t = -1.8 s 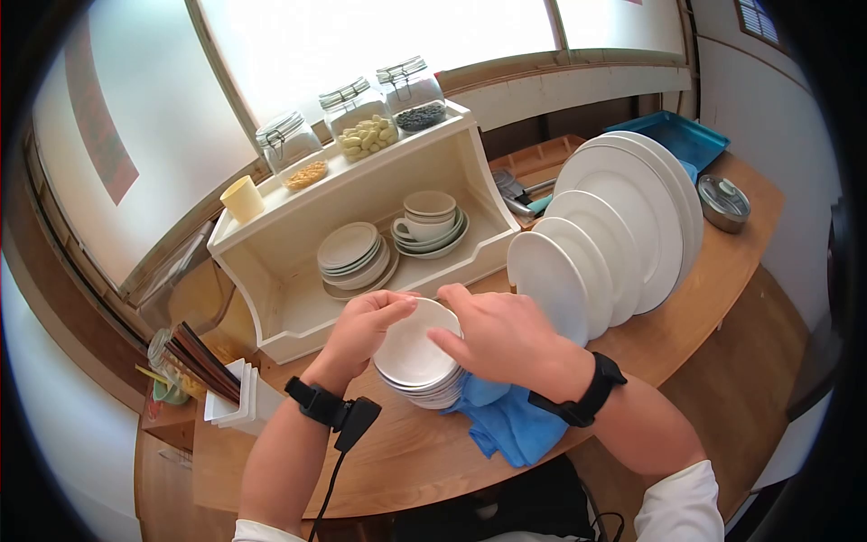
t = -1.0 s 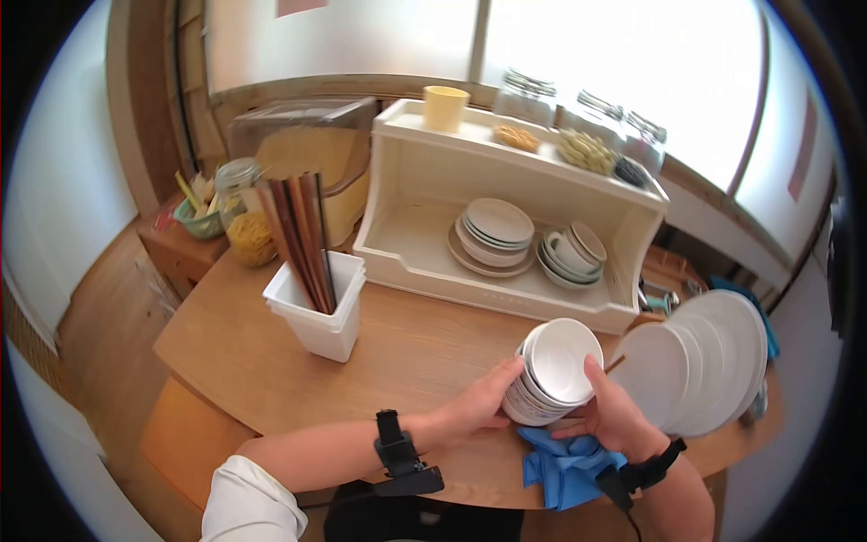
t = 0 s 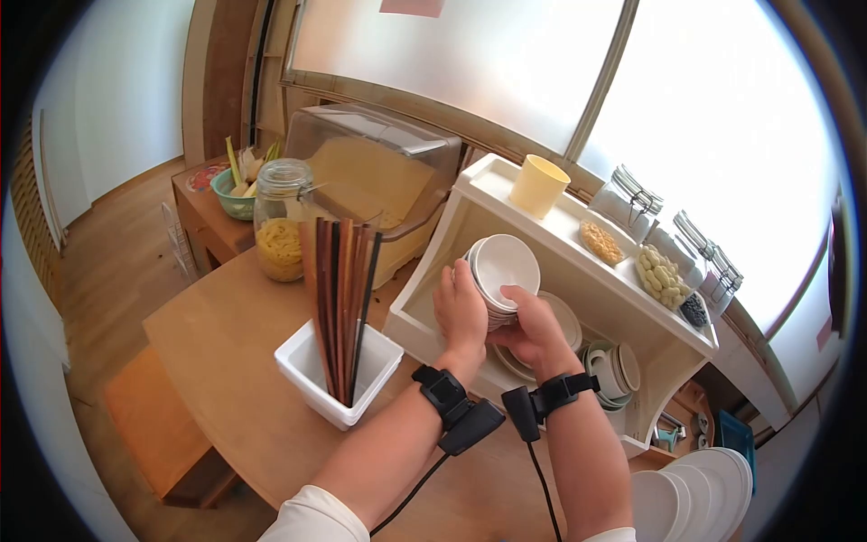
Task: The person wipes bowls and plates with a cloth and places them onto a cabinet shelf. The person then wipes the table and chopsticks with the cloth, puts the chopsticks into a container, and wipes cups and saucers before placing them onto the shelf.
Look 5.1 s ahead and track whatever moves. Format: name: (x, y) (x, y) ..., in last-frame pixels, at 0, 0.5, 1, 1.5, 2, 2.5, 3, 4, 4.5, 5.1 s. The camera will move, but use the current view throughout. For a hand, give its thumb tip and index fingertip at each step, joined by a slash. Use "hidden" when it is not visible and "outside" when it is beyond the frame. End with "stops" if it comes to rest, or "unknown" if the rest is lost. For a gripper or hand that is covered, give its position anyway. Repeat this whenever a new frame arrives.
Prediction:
stack of white patterned bowls: (500, 280) (471, 281) (470, 273) (470, 275) stops
stack of assorted plates: (553, 325) (553, 325) (553, 325) (553, 325) (553, 325) (543, 337) (537, 337) (521, 430) (476, 494) (474, 497)
small white rimmed plate: (558, 317) (558, 317) (558, 317) (558, 317) (558, 317) (551, 321) (546, 323) (531, 416) (486, 489) (479, 488)
left hand: (453, 264)/(463, 264) (431, 265)/(446, 266) (444, 272)/(436, 274) (465, 293)/(436, 298) (467, 290)/(440, 284) (534, 317)/(506, 310) (536, 309)/(500, 299) (505, 408)/(475, 373) (454, 476)/(449, 445) (474, 475)/(477, 448)
right hand: (503, 286)/(489, 287) (482, 274)/(470, 284) (487, 260)/(495, 268) (503, 264)/(506, 265) (540, 282)/(544, 297) (570, 346)/(573, 359) (564, 338)/(560, 346) (543, 461)/(557, 432) outside/(515, 511) outside

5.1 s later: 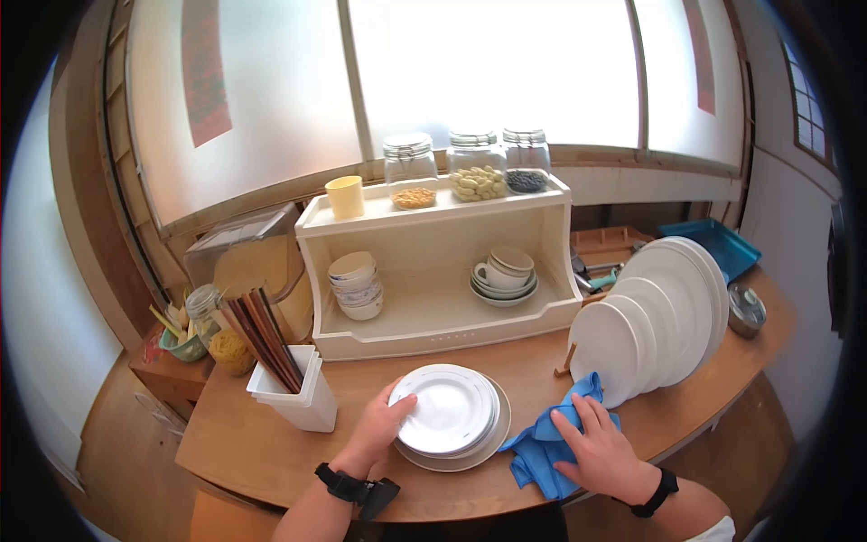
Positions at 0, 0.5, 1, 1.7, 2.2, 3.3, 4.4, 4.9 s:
small white rimmed plate: (442, 408) (439, 408) (430, 397) (463, 484) (517, 506) (542, 494) (525, 515) (512, 520)
blue cloth: (558, 440) (542, 438) (529, 443) (504, 485) (549, 483) (581, 468) (583, 491) (554, 502)
white plastic chopstick container: (297, 390) (297, 390) (297, 390) (297, 390) (297, 390) (297, 390) (308, 368) (310, 364)
bunch of wooden chopsticks: (263, 339) (263, 339) (263, 339) (263, 339) (263, 339) (263, 339) (292, 313) hidden
left hand: (415, 395)/(415, 381) (414, 391)/(415, 375) (406, 378)/(408, 364) (449, 505)/(444, 478) (466, 524)/(484, 504) (451, 536)/(473, 512) (325, 401)/(265, 363) (326, 399)/(274, 361)
right hand: (561, 464)/(558, 416) (554, 425)/(560, 396) (550, 444)/(556, 404) (511, 482)/(484, 420) (524, 526)/(518, 499) (551, 415)/(517, 444) (559, 500)/(530, 505) (552, 505)/(534, 491)

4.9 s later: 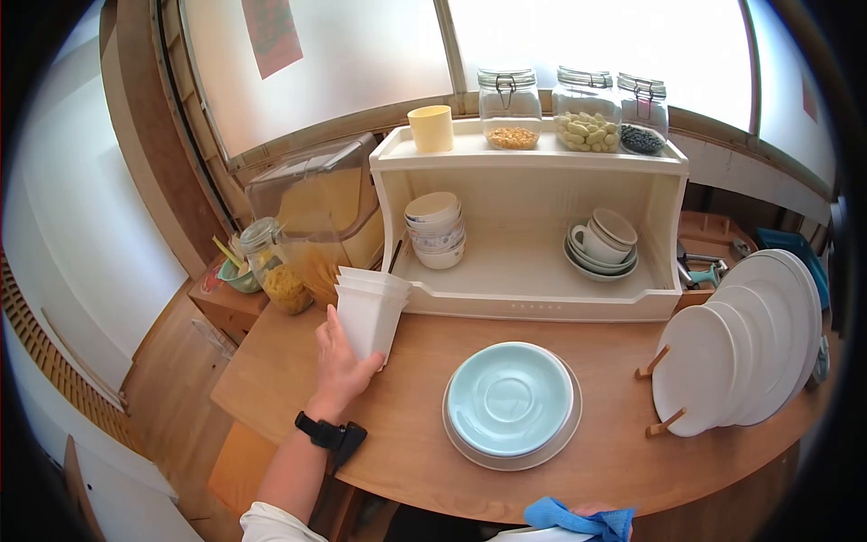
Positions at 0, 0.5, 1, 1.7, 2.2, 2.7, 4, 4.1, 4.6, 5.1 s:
small white rimmed plate: (539, 537) (579, 470) (595, 460) (594, 460) (590, 462) (591, 463) (547, 497) (556, 492) (583, 517) (537, 538)
blue cloth: (585, 520) (626, 462) (632, 452) (630, 452) (631, 455) (631, 457) (578, 501) (595, 489) (650, 478) (624, 521)
white plastic chopstick container: (368, 314) (369, 311) (368, 311) (367, 312) (356, 314) (339, 320) stops
left hand: (379, 357)/(327, 308) (383, 350)/(332, 303) (382, 338)/(330, 300) (379, 336)/(326, 294) (372, 332)/(315, 297) (363, 349)/(301, 319) (485, 532)/(497, 491) outside/(483, 508) outside/(508, 518) (475, 540)/(501, 519)
right hand: (584, 534)/(574, 512) (625, 472)/(646, 435) (634, 456)/(644, 428) (632, 458)/(644, 429) (631, 461)/(646, 431) (631, 463)/(648, 433) (567, 508)/(555, 465) (554, 500)/(531, 458) (620, 490)/(562, 467) (626, 506)/(542, 501)

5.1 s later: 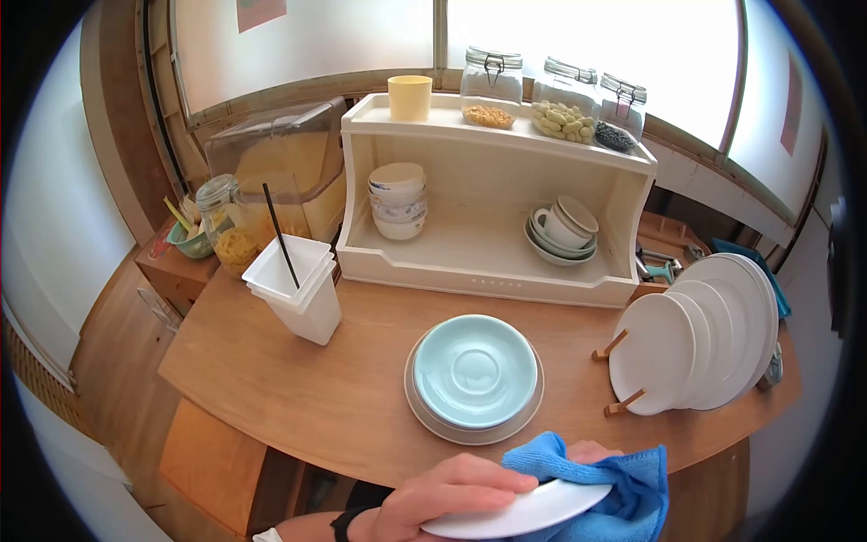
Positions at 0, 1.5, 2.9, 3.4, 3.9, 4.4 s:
small white rimmed plate: (522, 511) (346, 397) stops
light blue saucer: (475, 370) (475, 370) (453, 354) (508, 419) (580, 495) (552, 470)
blue cloth: (610, 488) (582, 471) (631, 461) (519, 476) (599, 451) (614, 454)
left hand: (472, 515)/(501, 489) (324, 378)/(320, 364) (405, 329)/(403, 325) (479, 486)/(498, 445) (498, 530)/(503, 496) (493, 514)/(511, 467)
right hand: (610, 473)/(523, 472) (605, 457)/(573, 441) (665, 372)/(603, 372) (524, 501)/(514, 427) (564, 457)/(532, 426) (624, 424)/(565, 404)

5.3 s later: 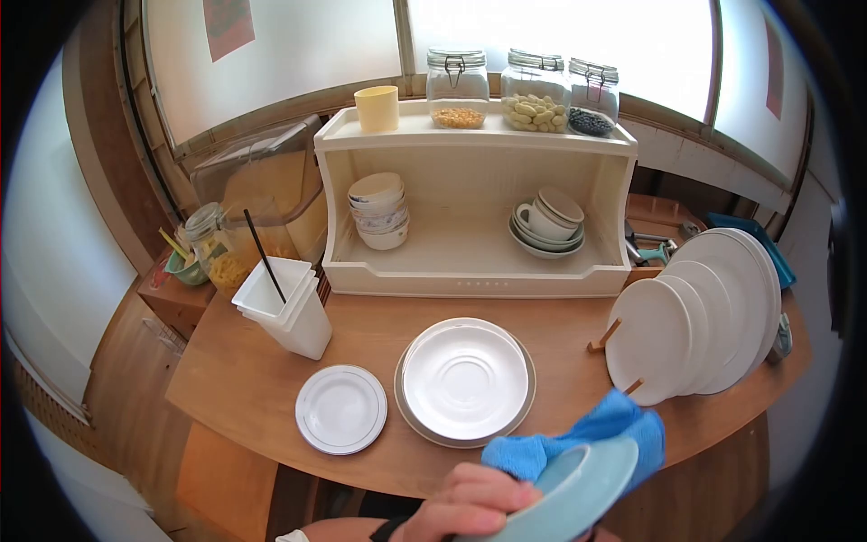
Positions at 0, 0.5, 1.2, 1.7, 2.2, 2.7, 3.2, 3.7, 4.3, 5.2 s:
light blue saucer: (569, 495) (547, 493) (535, 511) (512, 451) (496, 445) (508, 431) (471, 515) (426, 488) (329, 402) (340, 409)
blue cloth: (596, 440) (619, 453) (618, 474) (569, 462) (536, 480) (479, 495) (493, 462) (592, 432) (573, 476) (556, 477)
left hand: outside/(497, 506) (487, 535)/(520, 482) (467, 528)/(498, 501) (455, 488)/(457, 431) (415, 479)/(415, 432) (451, 475)/(467, 425) (423, 492)/(447, 456) (349, 464)/(365, 440) (283, 372)/(293, 369) (306, 384)/(307, 379)
right hand: (598, 458)/(563, 449) (622, 424)/(592, 440) (596, 497)/(571, 462) (504, 461)/(459, 450) (555, 415)/(461, 421) (502, 513)/(478, 484) (521, 474)/(505, 434) (590, 437)/(626, 390) (582, 479)/(597, 453) (570, 482)/(579, 452)

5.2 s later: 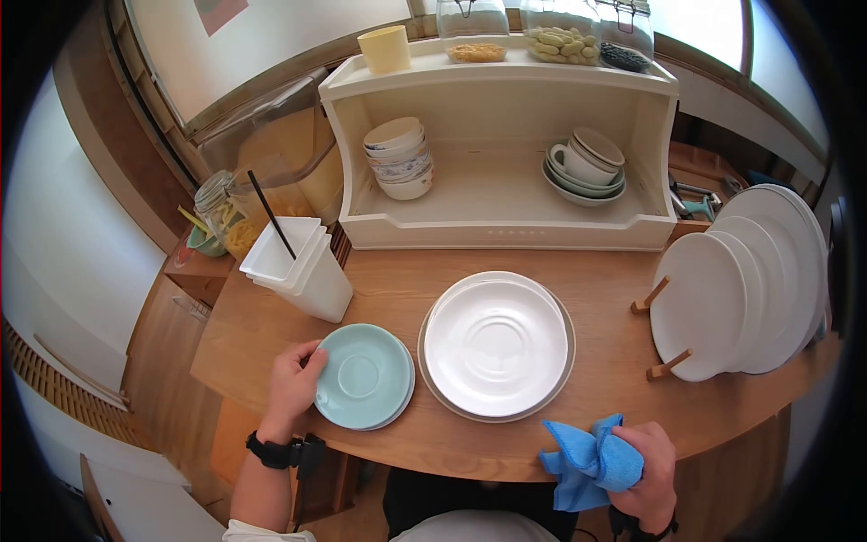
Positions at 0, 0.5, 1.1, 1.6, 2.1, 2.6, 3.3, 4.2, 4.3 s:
white saucer: (496, 346) (496, 346) (487, 347) (530, 440) (545, 461) (562, 508) (578, 464) (549, 462) (542, 453)
blue cloth: (589, 461) (642, 410) (580, 361) (587, 443) (614, 459) (665, 466) (626, 454) (568, 506) (586, 488)
left hand: (323, 350)/(326, 345) (370, 352)/(355, 322) (444, 338)/(436, 322) (467, 486)/(481, 437) (470, 491)/(483, 462) outside/(535, 516) (498, 524)/(507, 480) (459, 515)/(485, 452) (453, 520)/(493, 458)
right hand: (603, 468)/(617, 434) (662, 410)/(664, 379) (604, 357)/(579, 341) (592, 462)/(583, 396) (628, 487)/(583, 423) (618, 489)/(611, 440) (620, 466)/(608, 466) (613, 512)/(604, 452) (602, 528)/(598, 456)

